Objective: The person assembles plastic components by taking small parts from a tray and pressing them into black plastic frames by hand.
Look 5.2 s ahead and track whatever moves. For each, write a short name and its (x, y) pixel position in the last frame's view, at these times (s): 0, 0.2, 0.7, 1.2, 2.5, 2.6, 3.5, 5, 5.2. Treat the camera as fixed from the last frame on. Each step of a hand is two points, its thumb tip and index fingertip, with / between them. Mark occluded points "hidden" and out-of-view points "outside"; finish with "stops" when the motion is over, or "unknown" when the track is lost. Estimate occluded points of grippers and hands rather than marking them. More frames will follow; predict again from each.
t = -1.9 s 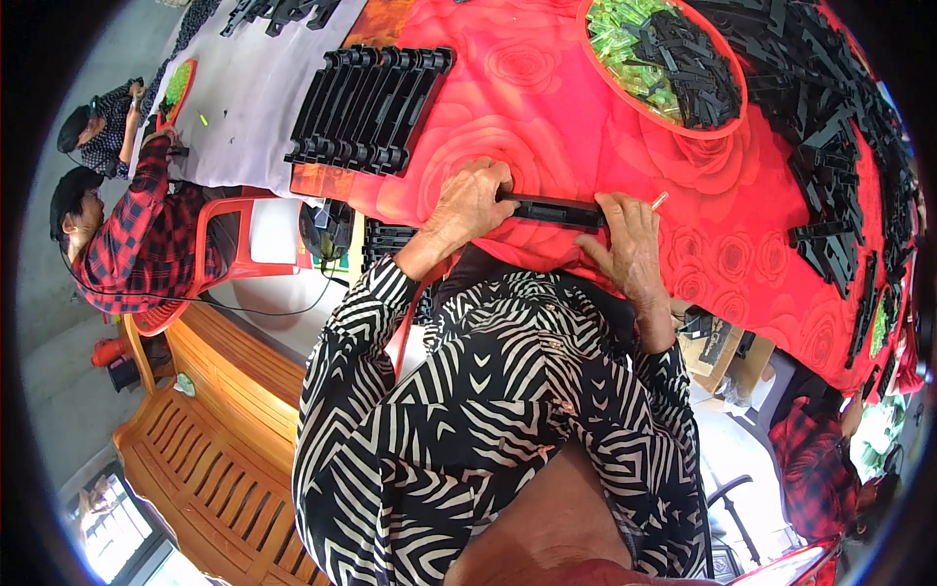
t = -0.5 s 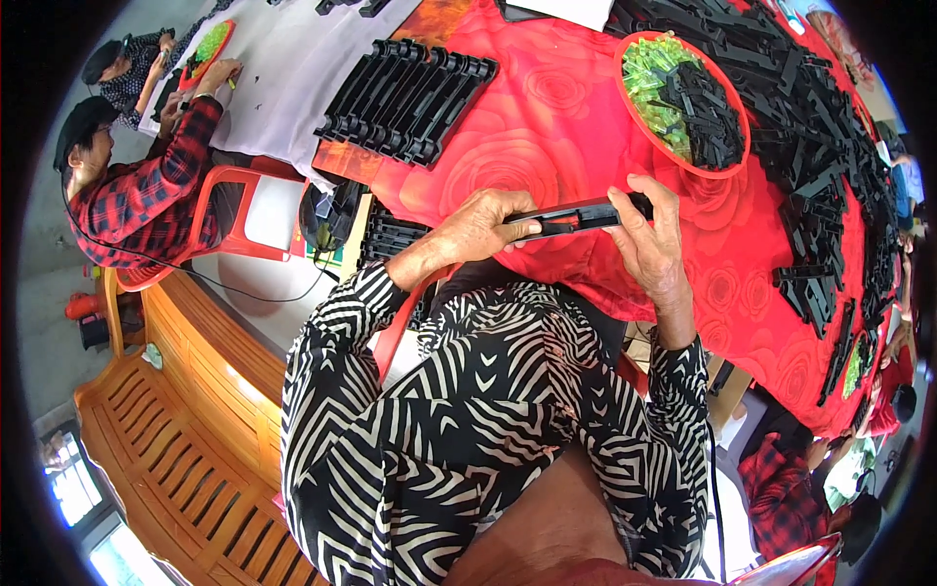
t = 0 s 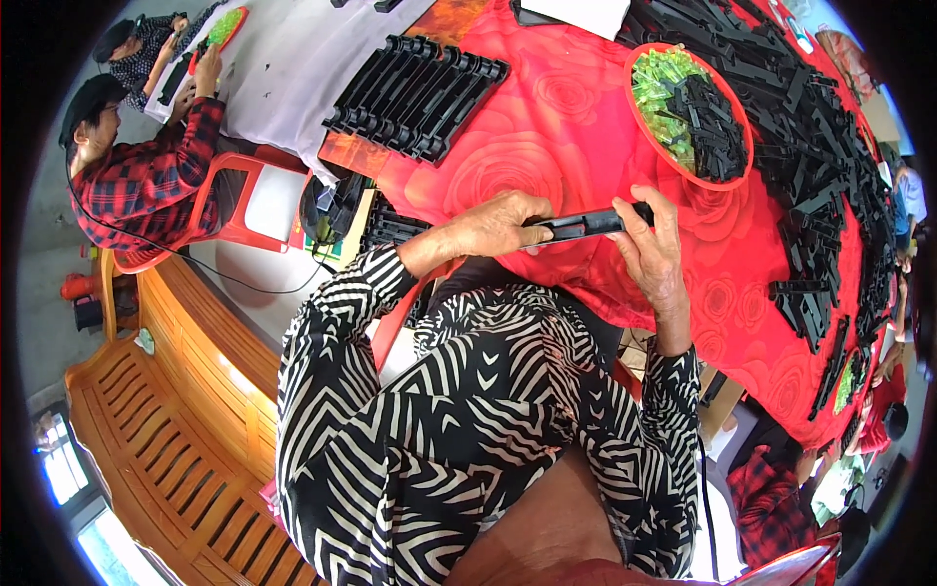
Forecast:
long black plastic frame: (583, 226) (585, 224) (584, 225) (577, 225) (568, 206) (570, 211) (561, 207) (541, 203) (540, 202)
small yellow-green vial: hidden hidden hidden hidden (650, 238) (647, 240) (601, 216) (572, 218) (569, 218)
left hand: (549, 235)/(547, 232) (556, 233)/(554, 235) (571, 231)/(558, 230) (569, 230)/(547, 236) (553, 220)/(537, 225) (556, 220)/(539, 219) (552, 193)/(543, 172) (538, 229)/(550, 207) (536, 230)/(548, 209)
right hand: (614, 234)/(617, 201) (615, 233)/(620, 202) (612, 234)/(618, 201) (601, 235)/(609, 202) (671, 239)/(682, 247) (656, 231)/(672, 239) (613, 213)/(615, 202) (584, 215)/(585, 211) (579, 218)/(580, 214)

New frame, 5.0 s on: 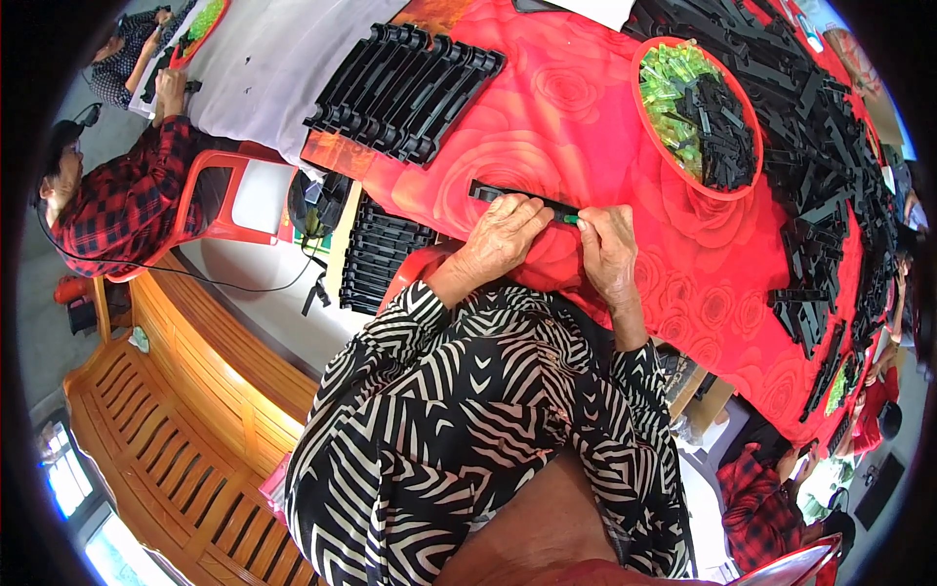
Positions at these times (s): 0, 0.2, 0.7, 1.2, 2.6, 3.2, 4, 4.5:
long black plastic frame: (539, 207) (538, 206) (537, 207) (541, 212) (511, 122) (479, 99) (483, 116) (483, 116)
small yellow-green vial: (571, 220) (568, 219) (562, 217) (615, 218) (624, 215) (618, 217) (691, 230) (697, 232)
left hand: (535, 232)/(548, 210) (533, 232)/(546, 211) (526, 229)/(541, 211) (523, 227)/(536, 210) (504, 144)/(499, 127) (476, 113)/(472, 108) (571, 189)/(567, 178) (569, 185)/(563, 170)
right hand: (585, 219)/(585, 215) (579, 223)/(580, 219) (572, 224)/(573, 223) (619, 223)/(628, 218) (628, 217)/(628, 218) (616, 218)/(618, 220) (687, 227)/(693, 231) (767, 271)/(781, 296)

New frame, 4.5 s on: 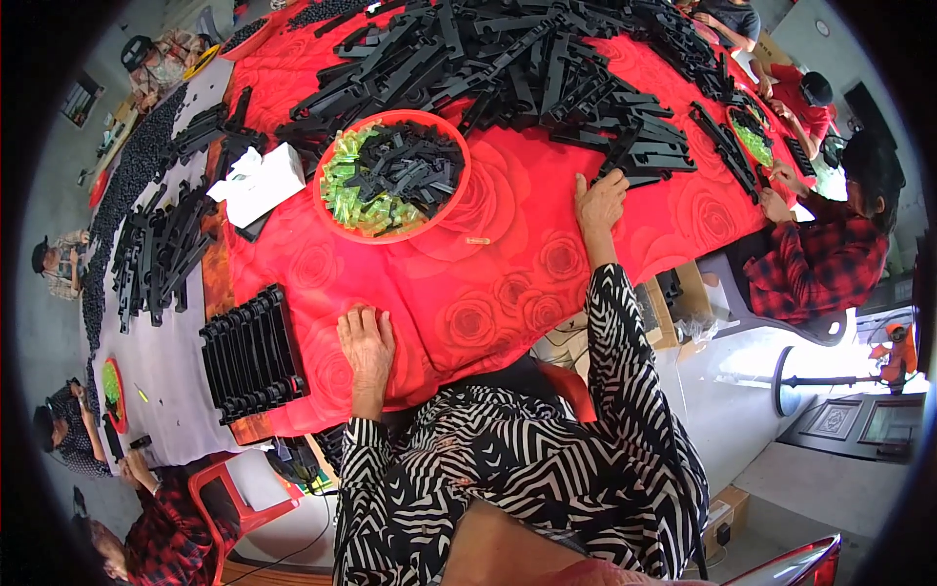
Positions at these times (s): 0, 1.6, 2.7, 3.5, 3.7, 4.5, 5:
long black plastic frame: (616, 155) (403, 313) (405, 327) (404, 324) (401, 323) (395, 328) (395, 329)
small yellow-green vial: (477, 240) (477, 240) (481, 242) (461, 245) (409, 302) (386, 338) (394, 339)
left hand: (383, 313)/(371, 310) (372, 340)/(358, 320) (379, 351)/(361, 337) (381, 350)/(364, 334) (382, 347)/(363, 329) (394, 353)/(378, 335) (398, 352)/(392, 337)
right hand: (582, 174)/(614, 171) (433, 315)/(429, 277) (499, 246)/(495, 237) (474, 251)/(471, 241) (434, 300)/(426, 294) (410, 336)/(398, 330) (416, 348)/(401, 333)

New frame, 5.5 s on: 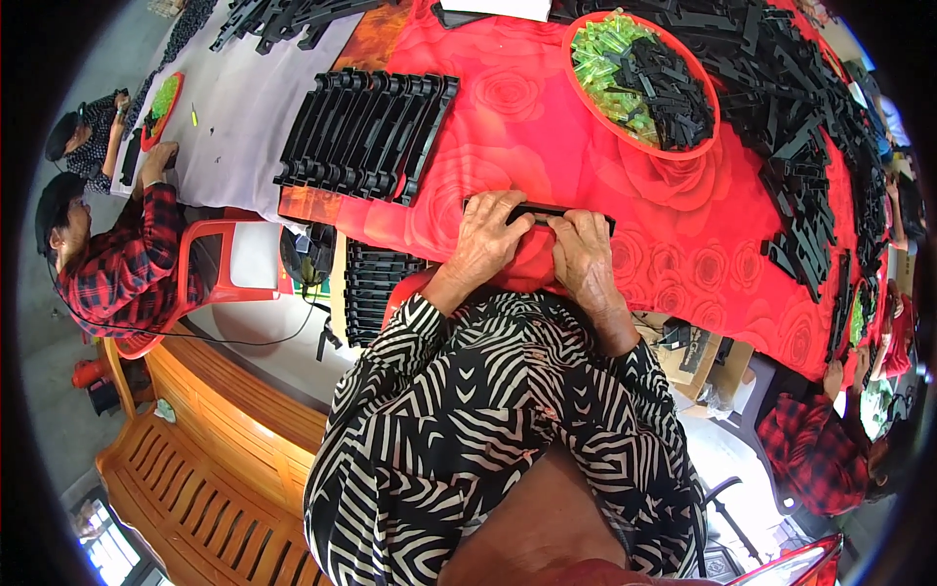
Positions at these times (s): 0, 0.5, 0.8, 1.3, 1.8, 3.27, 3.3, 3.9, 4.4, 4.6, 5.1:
long black plastic frame: (542, 209) (540, 206) (539, 208) (541, 211) (539, 219) (531, 230) (531, 230) (537, 228) (547, 228) stops
left hand: (519, 228)/(528, 217) (523, 223)/(524, 211) (519, 226)/(523, 214) (518, 235)/(527, 220) (512, 229)/(515, 215) (519, 233)/(520, 216) (517, 234)/(519, 217) (526, 228)/(531, 211) (539, 233)/(541, 222) stops
right hand: (558, 240)/(553, 218) (556, 233)/(550, 214) (550, 230)/(552, 217) (543, 229)/(550, 223) (571, 247)/(588, 211) (535, 238)/(549, 221) (535, 239)/(548, 223) (544, 234)/(553, 219) (549, 238)/(558, 223) (547, 231)/(551, 214) (546, 231)/(552, 219)

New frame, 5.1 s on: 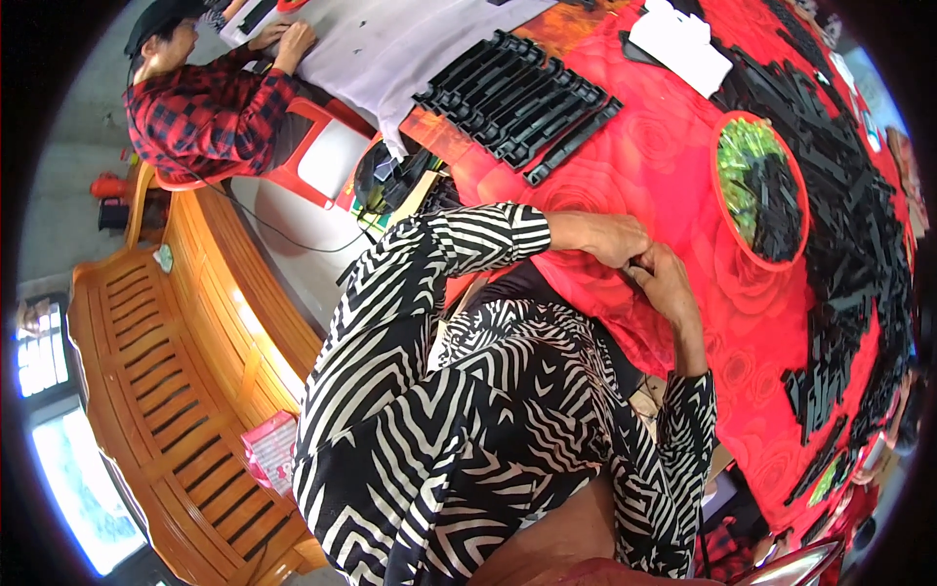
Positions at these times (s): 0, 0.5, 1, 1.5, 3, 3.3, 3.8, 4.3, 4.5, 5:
small black plastic cover strip: hidden hidden hidden hidden (792, 216) (761, 240) (700, 282) (632, 324) (644, 310) (630, 274)
left hand: (628, 269)/(633, 260) (632, 255)/(637, 235) (613, 258)/(615, 205) (614, 263)/(614, 220) (618, 254)/(618, 212) (651, 257)/(650, 260) (632, 308)/(625, 315) (623, 322)/(620, 316) (613, 306)/(615, 296) (587, 272)/(597, 259)
right hand: (631, 271)/(640, 263) (650, 262)/(660, 261) (766, 245)/(772, 239) (769, 226)/(775, 216) (789, 232)/(778, 220) (699, 270)/(699, 245) (633, 326)/(637, 307) (638, 332)/(643, 322) (650, 320)/(656, 311) (642, 289)/(646, 279)

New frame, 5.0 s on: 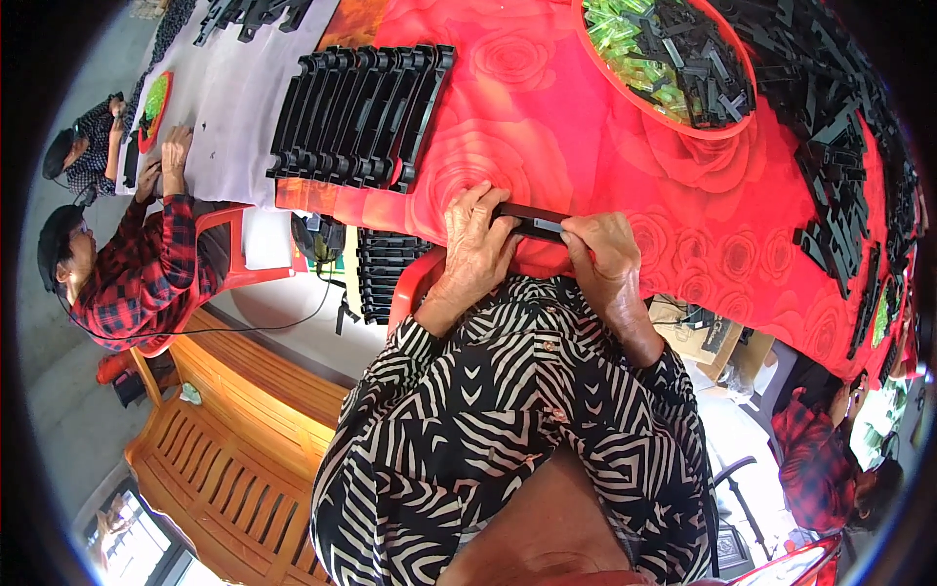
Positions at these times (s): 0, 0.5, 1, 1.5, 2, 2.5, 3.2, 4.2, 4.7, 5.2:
long black plastic frame: (543, 220) (547, 222) (542, 219) (545, 219) (549, 218) (548, 218) (547, 217) (551, 219) (562, 222) (560, 221)
small black plastic cover strip: (549, 226) (545, 226) (546, 221) (556, 221) (564, 220) (563, 220) (560, 217) (568, 222) stops
left hand: (513, 238)/(514, 222) (516, 233)/(520, 222) (525, 226)/(528, 218) (533, 227)/(539, 216) (536, 226)/(538, 213) (537, 223)/(537, 216) (536, 225)/(538, 214) (543, 232)/(553, 223) (547, 236)/(550, 228) (547, 238)/(549, 225)
right hand: (572, 233)/(570, 223) (568, 234)/(567, 229) (568, 224)/(569, 218) (579, 225)/(580, 221) (592, 220)/(591, 214) (586, 216)/(587, 212) (581, 221)/(583, 219) (583, 223)/(587, 221) (595, 224)/(606, 215) (589, 226)/(599, 217)

